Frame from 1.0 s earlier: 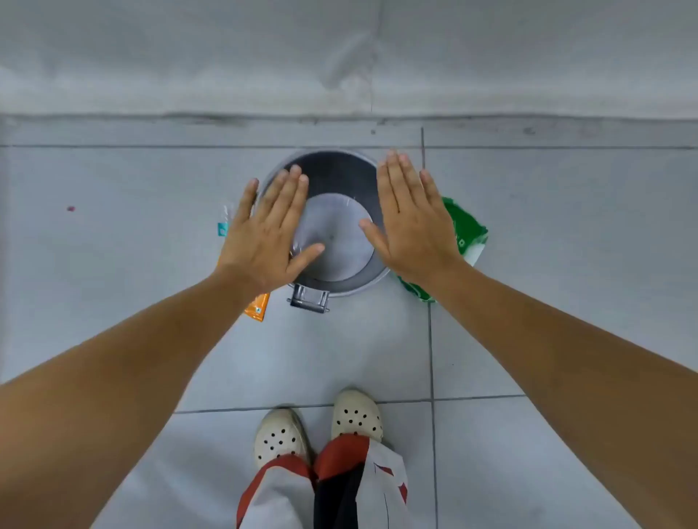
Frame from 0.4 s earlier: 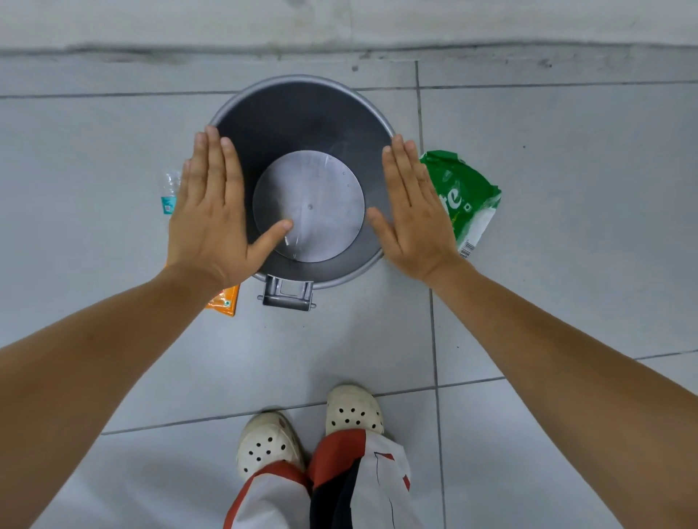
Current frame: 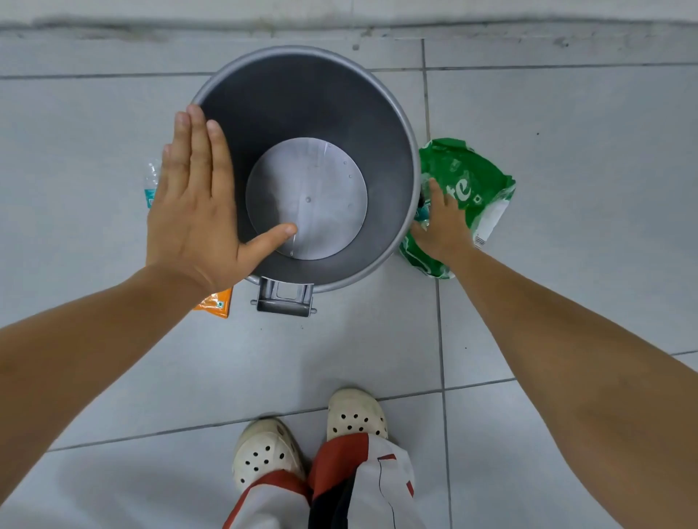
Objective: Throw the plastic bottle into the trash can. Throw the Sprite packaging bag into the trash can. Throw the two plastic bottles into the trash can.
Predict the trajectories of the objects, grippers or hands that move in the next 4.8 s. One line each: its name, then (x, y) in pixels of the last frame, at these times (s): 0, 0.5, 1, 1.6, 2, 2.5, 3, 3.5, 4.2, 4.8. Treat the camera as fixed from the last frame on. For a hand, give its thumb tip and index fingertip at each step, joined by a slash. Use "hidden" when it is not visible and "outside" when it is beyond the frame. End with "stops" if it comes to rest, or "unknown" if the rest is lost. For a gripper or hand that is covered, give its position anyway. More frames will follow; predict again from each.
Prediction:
clear plastic bottle with teal label: (423, 207) (488, 128) (298, 221) (298, 221) (298, 221) hidden hidden hidden hidden hidden
green Sprite packaging bag: (464, 202) (464, 202) (464, 202) (458, 196) (483, 25) (309, 158) (295, 171) stops
clear plastic bottle with teal label: hidden hidden hidden hidden hidden hidden hidden (190, 260) (188, 258) (271, 162)
left hand: (292, 214)/(208, 120) (290, 213)/(211, 117) (293, 217)/(211, 119) (295, 218)/(210, 120) (295, 218)/(212, 120) (298, 224)/(206, 125) (300, 226)/(209, 122) (145, 156)/(91, 134) (206, 266)/(169, 249) (229, 142)/(204, 141)
right hand: (411, 220)/(434, 180) (476, 133)/(523, 123) (440, 156)/(466, 145) (431, 250)/(426, 220) (438, 161)/(435, 120) (351, 223)/(339, 198) (345, 167)/(374, 96) (336, 167)/(390, 96) (335, 166)/(390, 94) (345, 160)/(391, 96)

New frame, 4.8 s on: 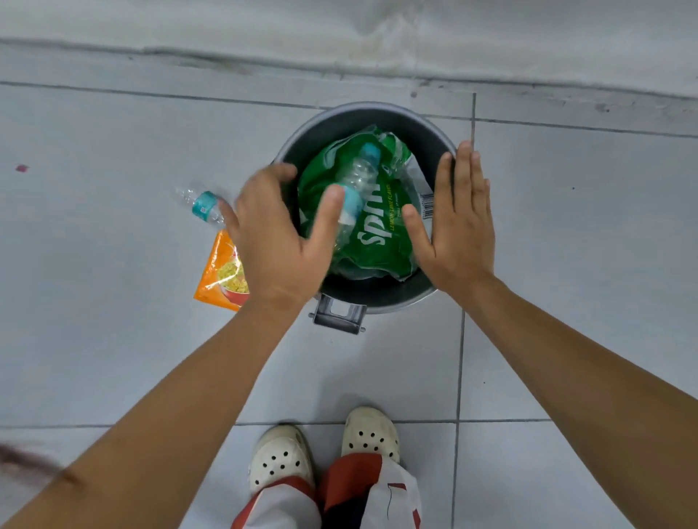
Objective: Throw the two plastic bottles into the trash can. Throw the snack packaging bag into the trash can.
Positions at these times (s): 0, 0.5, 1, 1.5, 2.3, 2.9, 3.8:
clear plastic bottle with teal label: (351, 199) (331, 226) (331, 226) (331, 226) (331, 226) (331, 226) hidden
clear plastic bottle with teal label: (209, 208) (211, 214) (219, 206) (375, 203) (375, 203) (375, 203) hidden
orange snack bag: (227, 270) (227, 270) (227, 270) (227, 270) (260, 287) (170, 134) (360, 205)
left hand: (330, 183)/(298, 175) (243, 215)/(222, 206) (231, 208)/(204, 172) (294, 162)/(261, 117) (241, 273)/(226, 275) (128, 146)/(136, 150) (335, 253)/(275, 167)
right hand: (409, 201)/(455, 151) (412, 200)/(454, 152) (413, 199)/(454, 152) (417, 197)/(453, 152) (417, 199)/(453, 152) (421, 197)/(452, 153) (396, 213)/(443, 135)

